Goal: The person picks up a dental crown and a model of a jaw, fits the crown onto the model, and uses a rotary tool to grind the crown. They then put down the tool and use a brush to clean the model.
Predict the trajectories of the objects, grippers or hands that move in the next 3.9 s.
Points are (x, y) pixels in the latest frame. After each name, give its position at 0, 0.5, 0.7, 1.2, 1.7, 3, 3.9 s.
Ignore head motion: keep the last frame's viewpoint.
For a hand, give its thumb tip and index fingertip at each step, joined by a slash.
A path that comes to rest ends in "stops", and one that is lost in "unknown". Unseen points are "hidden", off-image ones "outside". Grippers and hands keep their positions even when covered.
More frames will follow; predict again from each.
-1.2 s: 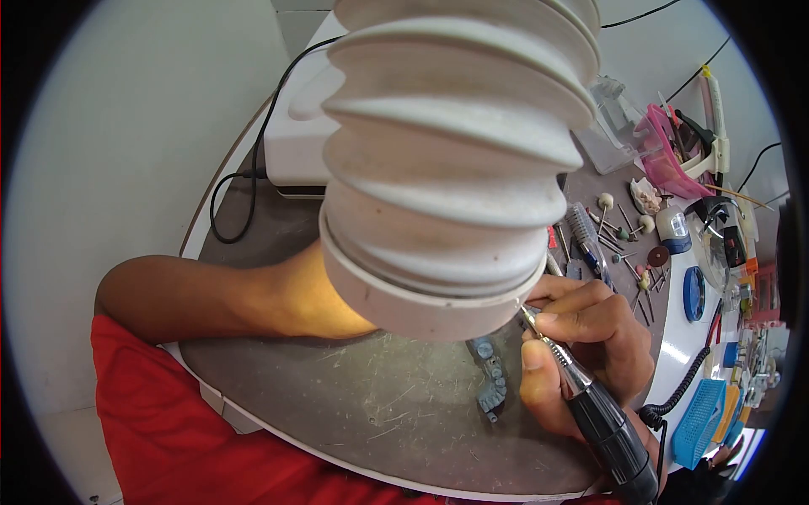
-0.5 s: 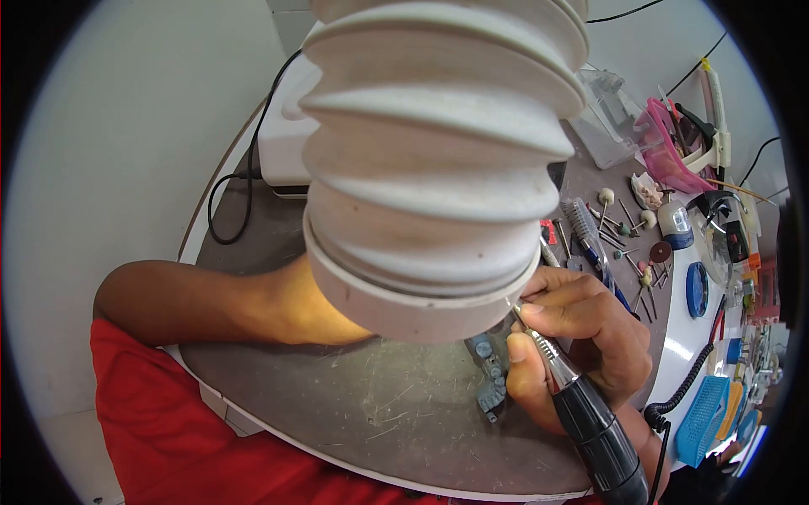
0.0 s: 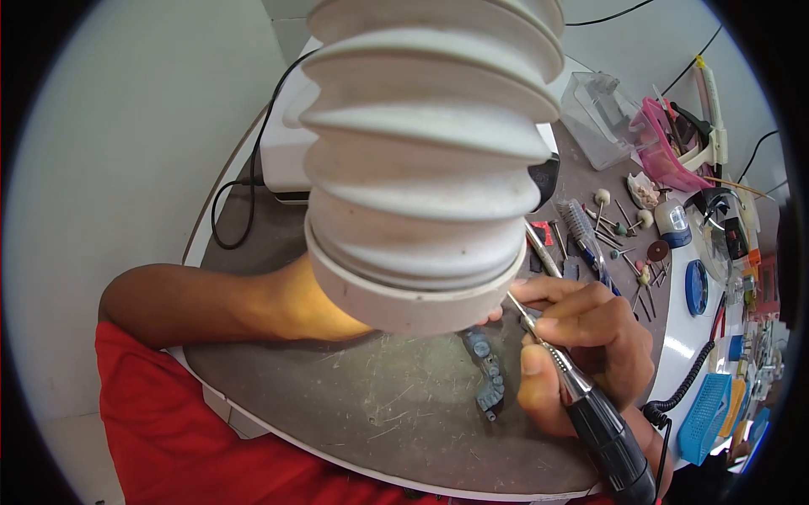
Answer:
left hand: (460, 321)/(490, 269) (437, 311)/(463, 259) (436, 311)/(463, 255) (435, 312)/(463, 263) (458, 291)/(461, 271) (478, 282)/(479, 272) (466, 270)/(465, 262)
right hand: (524, 352)/(545, 327) (521, 344)/(543, 322) (519, 342)/(534, 317) (522, 340)/(533, 317) (520, 340)/(534, 319) (522, 338)/(534, 315) (526, 348)/(547, 322)

